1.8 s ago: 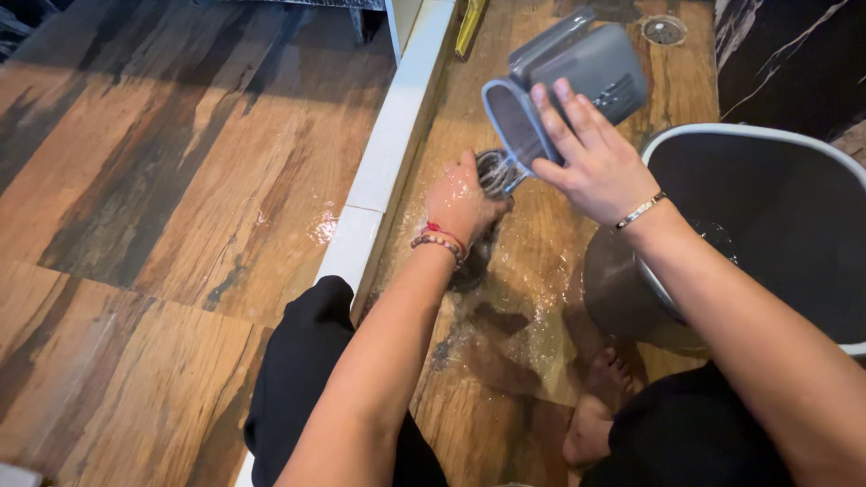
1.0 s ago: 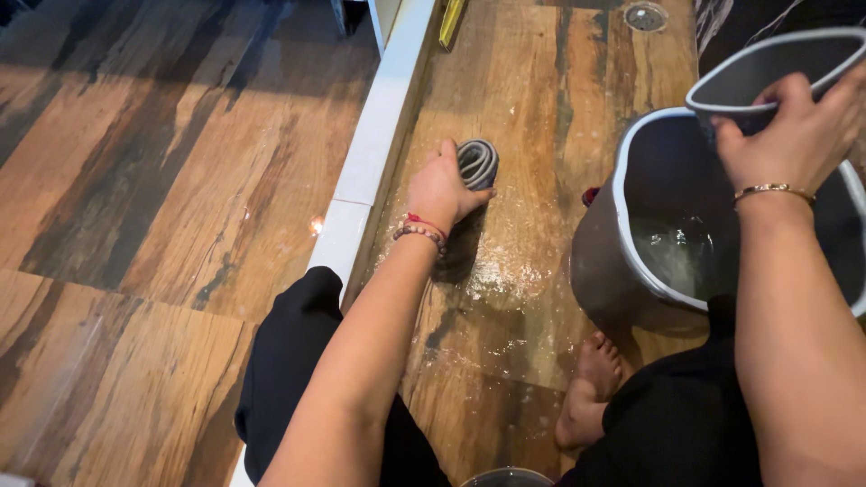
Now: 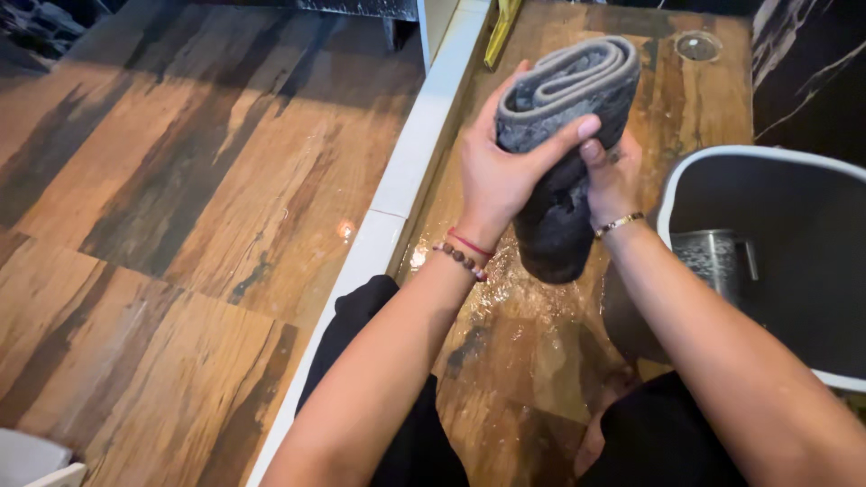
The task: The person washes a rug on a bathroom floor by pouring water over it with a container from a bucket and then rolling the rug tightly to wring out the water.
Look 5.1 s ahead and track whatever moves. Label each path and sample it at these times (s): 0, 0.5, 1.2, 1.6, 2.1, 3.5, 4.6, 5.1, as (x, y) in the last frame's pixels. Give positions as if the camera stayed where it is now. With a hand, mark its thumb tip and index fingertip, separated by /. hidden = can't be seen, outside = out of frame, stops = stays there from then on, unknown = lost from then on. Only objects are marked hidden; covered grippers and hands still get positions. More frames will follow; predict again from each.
rolled gray rug: (563, 160) (557, 164) (607, 106) (567, 101) (584, 112) (570, 122) (511, 162) (513, 164)
left hand: (590, 132)/(535, 73) (574, 110)/(552, 108) (600, 171)/(577, 122) (588, 115)/(553, 100) (609, 112)/(559, 101) (568, 138)/(530, 143) (504, 130)/(491, 162) (510, 128)/(495, 157)
right hand: (592, 153)/(583, 120) (593, 120)/(571, 116) (725, 66)/(700, 24) (631, 113)/(587, 97) (645, 111)/(579, 98) (616, 116)/(564, 114) (529, 129)/(518, 143) (533, 129)/(514, 140)

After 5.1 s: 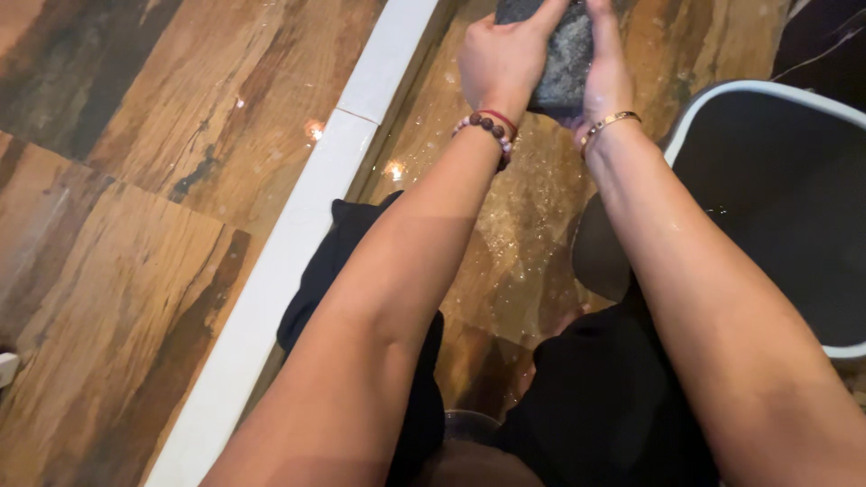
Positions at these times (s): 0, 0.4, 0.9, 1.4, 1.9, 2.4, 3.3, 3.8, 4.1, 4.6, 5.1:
rolled gray rug: (558, 51) (559, 48) outside outside outside outside outside outside outside hidden hidden
left hand: outside/(534, 39) outside/(538, 49) (623, 39)/(553, 58) outside/(553, 23) outside/(580, 25) outside outside unknown
right hand: outside/(563, 19) outside/(557, 18) outside (616, 41)/(601, 46) outside/(627, 17) outside outside outside outside unknown

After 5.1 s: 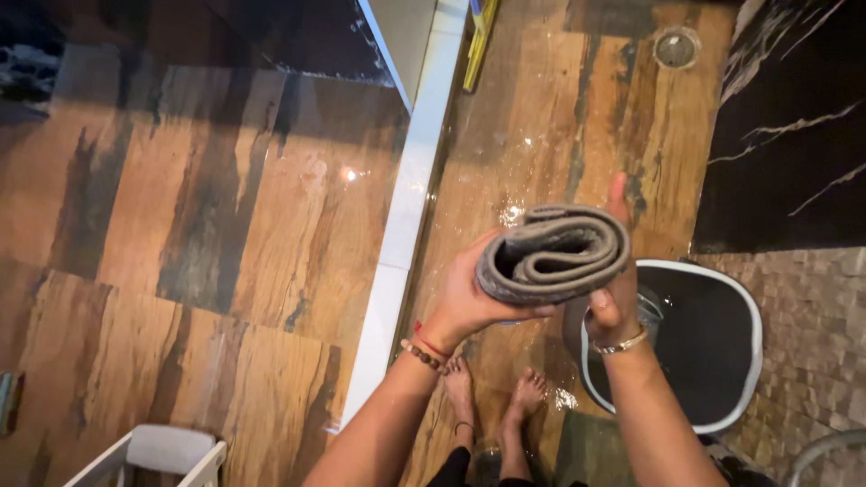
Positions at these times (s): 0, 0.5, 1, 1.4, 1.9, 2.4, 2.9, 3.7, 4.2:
rolled gray rug: (552, 260) (588, 291) (564, 292) (560, 307) (524, 380) (531, 290) (540, 341) (557, 322) (579, 312)
left hand: (547, 311)/(534, 240) (626, 365)/(542, 235) (599, 326)/(530, 305) (581, 350)/(527, 308) (527, 455)/(531, 347) (546, 311)/(528, 280) (551, 379)/(541, 332) (578, 338)/(526, 288) (587, 310)/(543, 311)
right hand: (592, 297)/(598, 209) (623, 266)/(588, 229) (623, 270)/(572, 249) (655, 271)/(568, 270) (533, 356)/(512, 356) (589, 291)/(555, 282) (641, 295)/(587, 272) (672, 307)/(563, 249) (637, 269)/(570, 297)

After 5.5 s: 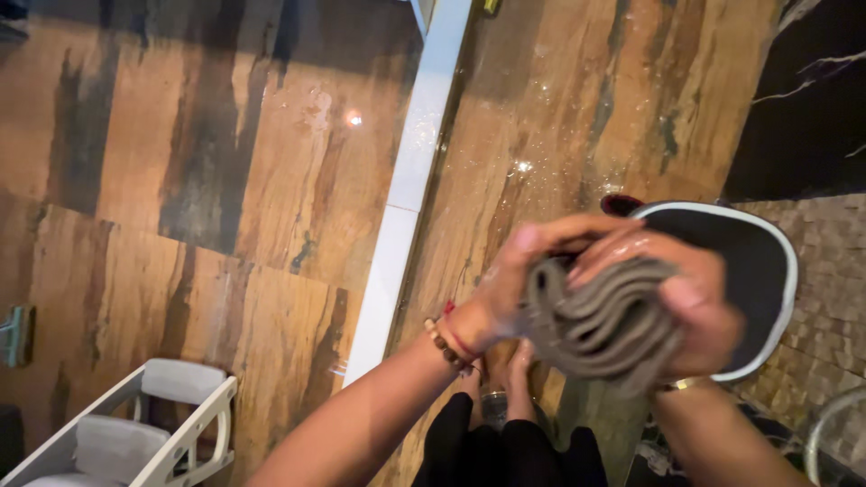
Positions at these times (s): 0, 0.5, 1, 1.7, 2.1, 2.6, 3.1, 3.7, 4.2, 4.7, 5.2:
rolled gray rug: (599, 318) (552, 205) (597, 204) (633, 190) (624, 209) (579, 167) (596, 229) (560, 264) (514, 261) (497, 256) (556, 243)
left hand: (529, 232)/(624, 219) (580, 284)/(505, 197) (582, 294)/(526, 202) (597, 299)/(519, 211) (566, 308)/(489, 258) (539, 281)/(478, 252) (547, 351)/(496, 279) (540, 370)/(490, 320) (505, 344)/(475, 323) (501, 316)/(484, 312) (483, 375)/(444, 327)
right hand: (682, 287)/(599, 278) (682, 193)/(622, 181) (683, 228)/(647, 173) (630, 253)/(539, 203) (667, 225)/(582, 191) (610, 202)/(555, 180) (575, 262)/(515, 251) (559, 253)/(516, 259) (472, 269)/(458, 278) (449, 250)/(452, 257) (485, 273)/(465, 274)

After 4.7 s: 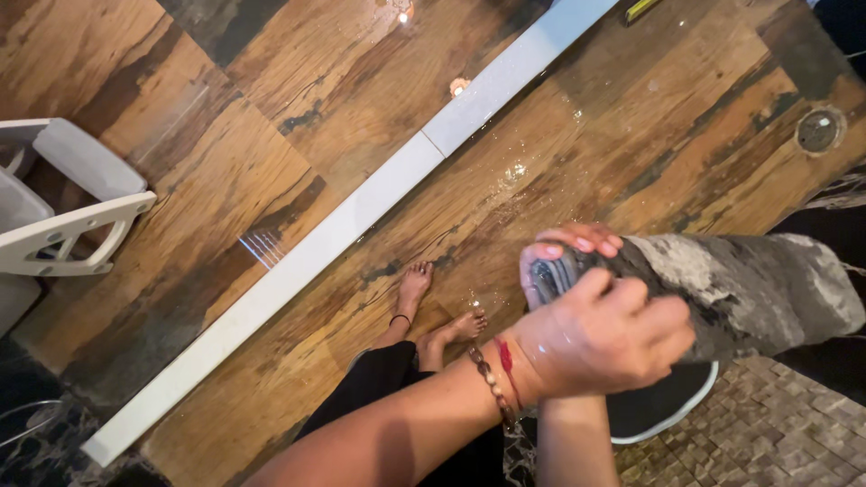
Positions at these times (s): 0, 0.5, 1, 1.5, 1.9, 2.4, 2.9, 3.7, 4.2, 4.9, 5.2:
rolled gray rug: (704, 295) (770, 327) outside outside outside outside outside outside outside (646, 375) (616, 348)
left hand: (667, 351)/(659, 337) (617, 393)/(608, 322) outside outside/(831, 451) outside/(839, 410) outside outside outside outside (590, 287)/(604, 311) (606, 326)/(617, 311)
right hand: (612, 238)/(620, 250) (600, 278)/(585, 265) (701, 384)/(676, 338) outside outside/(861, 351) outside outside outside outside outside (801, 409)/(727, 345)

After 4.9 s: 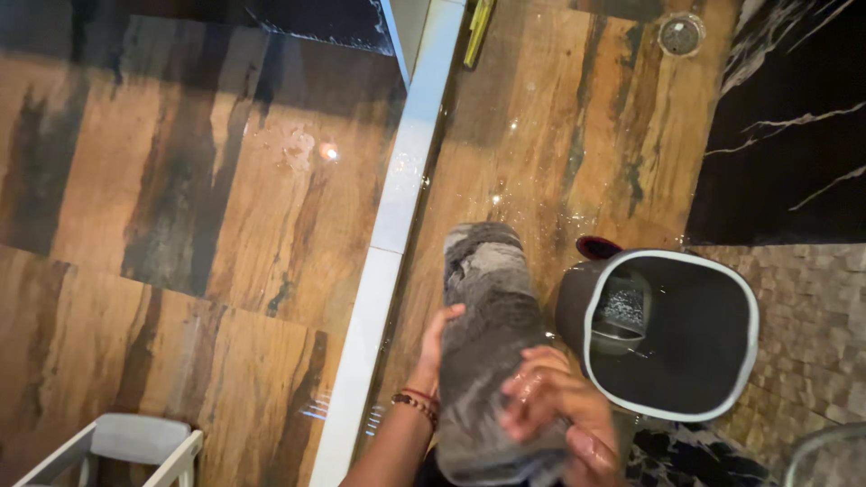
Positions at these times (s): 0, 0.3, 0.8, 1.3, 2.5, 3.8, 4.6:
rolled gray rug: (494, 352) (485, 341) (576, 307) (557, 316) (596, 331) (518, 336) (577, 272)
left hand: (454, 307)/(488, 312) (456, 334)/(474, 313) (662, 364)/(557, 262) (634, 318)/(574, 267) (603, 326)/(567, 313) (494, 260)/(502, 268) (551, 296)/(529, 251)
right hand: (577, 440)/(525, 429) (599, 300)/(555, 282) (655, 308)/(603, 257) (638, 306)/(600, 272) (657, 302)/(596, 297) (564, 338)/(545, 337) (620, 270)/(593, 240)

